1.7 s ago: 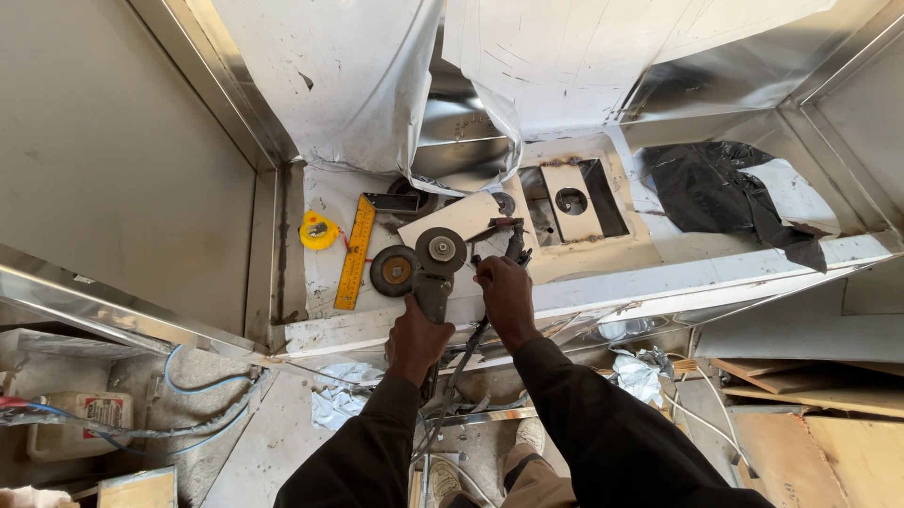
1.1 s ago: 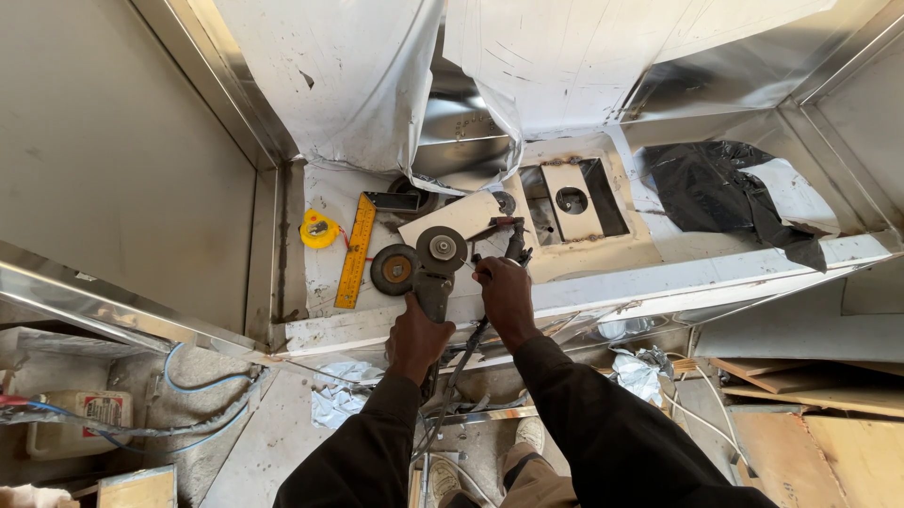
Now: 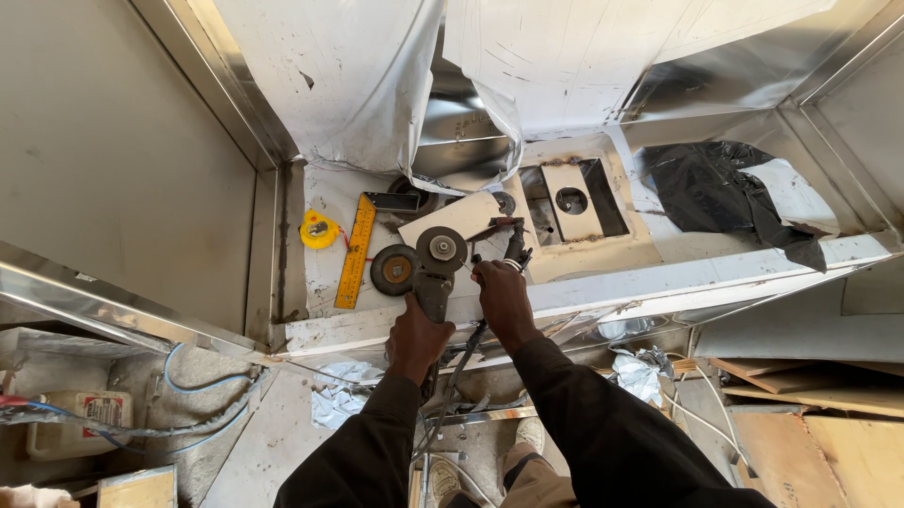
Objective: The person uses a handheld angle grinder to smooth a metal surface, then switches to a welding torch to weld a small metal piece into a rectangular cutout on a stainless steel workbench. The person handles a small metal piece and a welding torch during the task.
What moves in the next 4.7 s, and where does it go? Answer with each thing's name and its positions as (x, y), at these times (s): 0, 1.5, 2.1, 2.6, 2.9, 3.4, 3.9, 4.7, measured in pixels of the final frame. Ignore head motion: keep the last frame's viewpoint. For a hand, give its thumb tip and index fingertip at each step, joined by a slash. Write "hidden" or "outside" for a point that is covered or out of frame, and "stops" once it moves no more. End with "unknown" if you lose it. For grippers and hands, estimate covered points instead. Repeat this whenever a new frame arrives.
thin tungsten electrode rod: (473, 253) (416, 267) (421, 275) (445, 266) (442, 277) (436, 382) (440, 358) (449, 295)
right hand: (473, 273)/(473, 277) (435, 283)/(441, 264) (433, 291)/(441, 266) (445, 286)/(463, 259) (444, 300)/(457, 273) (451, 381)/(439, 381) (417, 400)/(431, 383) (442, 323)/(461, 298)

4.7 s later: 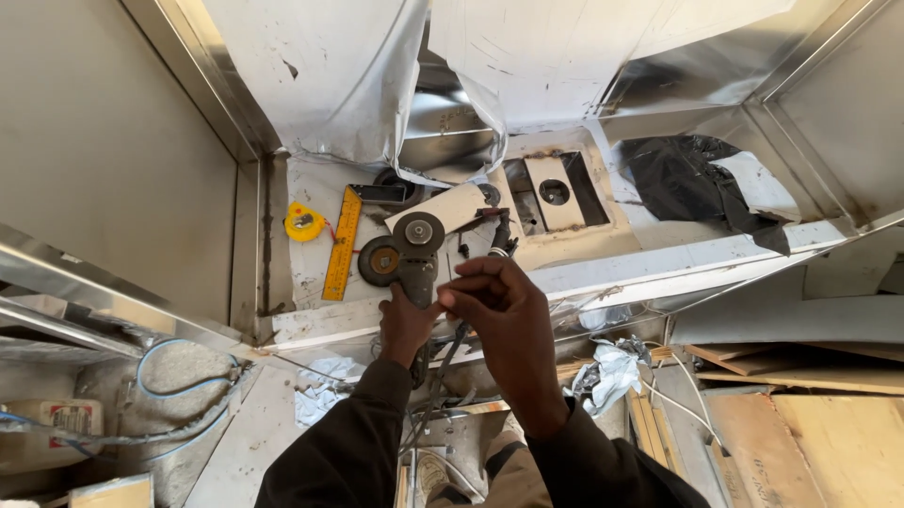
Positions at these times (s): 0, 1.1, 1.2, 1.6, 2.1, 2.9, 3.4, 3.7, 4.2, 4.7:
angle grinder: (417, 281) (414, 241) (415, 239) (417, 234) (417, 234) (416, 286) (417, 286) (417, 283) (371, 259) (335, 237)
thin tungsten electrode rod: (449, 271) (397, 246) (395, 251) (382, 271) (381, 294) (405, 294) (401, 253) (416, 261) (478, 231) (573, 209)
left hand: (445, 296)/(392, 282) (434, 303)/(394, 278) (433, 302)/(393, 277) (413, 298)/(382, 280) (438, 294)/(395, 273) (438, 307)/(393, 281) (436, 308)/(397, 281) (437, 304)/(400, 283) (396, 279)/(366, 271) (355, 258)/(327, 257)
right hand: (443, 298)/(460, 275) (415, 258)/(389, 257) (412, 261)/(385, 261) (391, 270)/(378, 256) (401, 271)/(382, 271) (421, 263)/(407, 251) (421, 265)/(408, 252) (436, 267)/(421, 255) (490, 249)/(473, 240) (572, 225)/(564, 219)

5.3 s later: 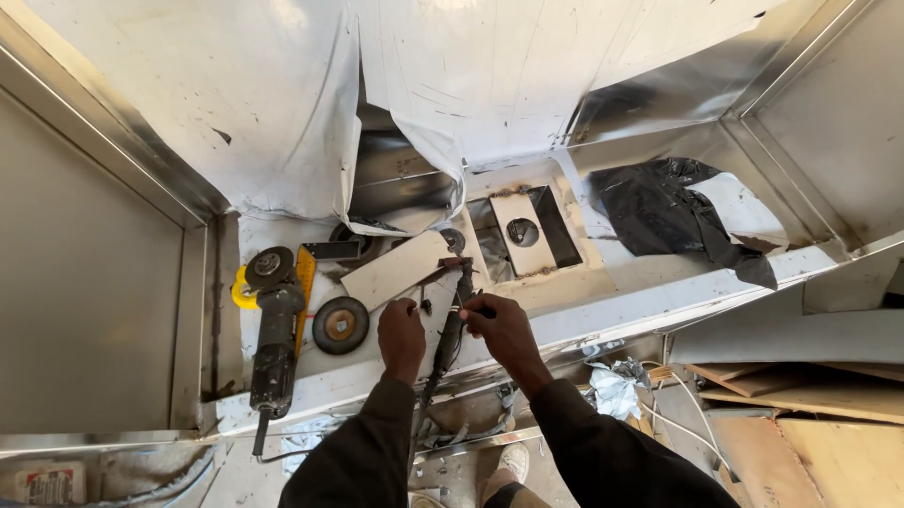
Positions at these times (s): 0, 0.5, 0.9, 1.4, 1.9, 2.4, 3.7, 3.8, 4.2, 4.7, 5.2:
thin tungsten electrode rod: (472, 309) (492, 303) (461, 277) (419, 305) (422, 309) (440, 326) (418, 350) (420, 346) (430, 344) (434, 338) (436, 336)
small copper collet tube: (422, 292) (427, 292) (434, 292) (405, 307) (406, 318) (424, 339) (383, 318) (383, 316) (418, 331) stops
left hand: (411, 309)/(413, 305) (421, 294)/(416, 298) (444, 300)/(434, 280) (408, 303)/(409, 307) (396, 312)/(406, 318) (425, 341)/(425, 333) (362, 310)/(373, 305) (360, 310)/(371, 303) (400, 319)/(408, 310) (406, 326)/(406, 315) (416, 324)/(415, 315)
right hand: (458, 312)/(460, 310) (492, 314)/(492, 317) (459, 297)/(464, 274) (422, 315)/(425, 310) (426, 333)/(431, 329) (447, 330)/(451, 325) (437, 369)/(424, 360) (439, 366)/(427, 357) (440, 359)/(433, 346) (447, 344)/(446, 335) (446, 344)/(445, 341)

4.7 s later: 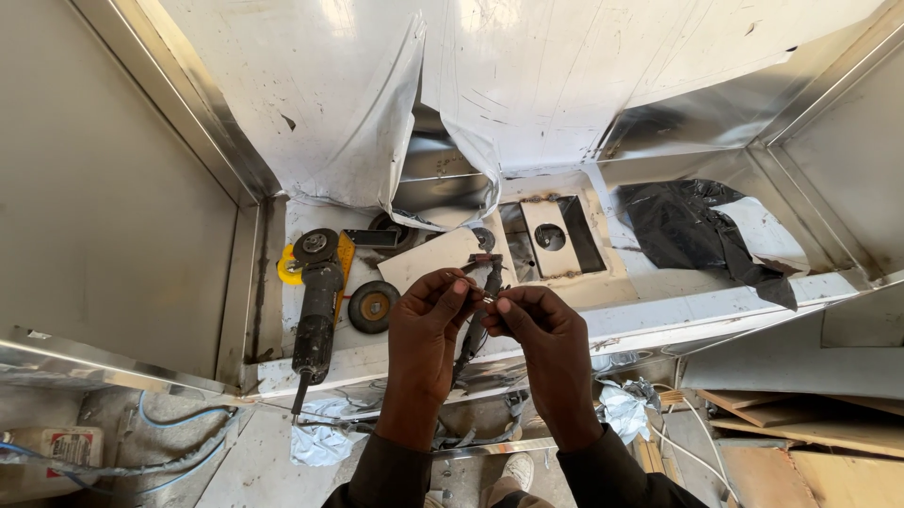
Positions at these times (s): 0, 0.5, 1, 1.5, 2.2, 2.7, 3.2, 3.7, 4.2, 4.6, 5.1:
thin tungsten electrode rod: (489, 298) (491, 296) (495, 292) (498, 289) (497, 294) (499, 295) (506, 297) stops
small copper collet tube: (473, 289) (478, 288) (479, 285) (488, 284) (487, 283) (490, 285) (497, 289) (491, 285) (497, 288) stops
left hand: (463, 286)/(462, 278) (472, 286)/(471, 279) (468, 284)/(465, 280) (478, 280)/(474, 278) (477, 277)/(481, 273) (482, 279)/(483, 274) (490, 280)/(491, 278) (476, 277)/(480, 273) (484, 281)/(489, 271) (477, 280)/(480, 291) (489, 282)/(496, 280)

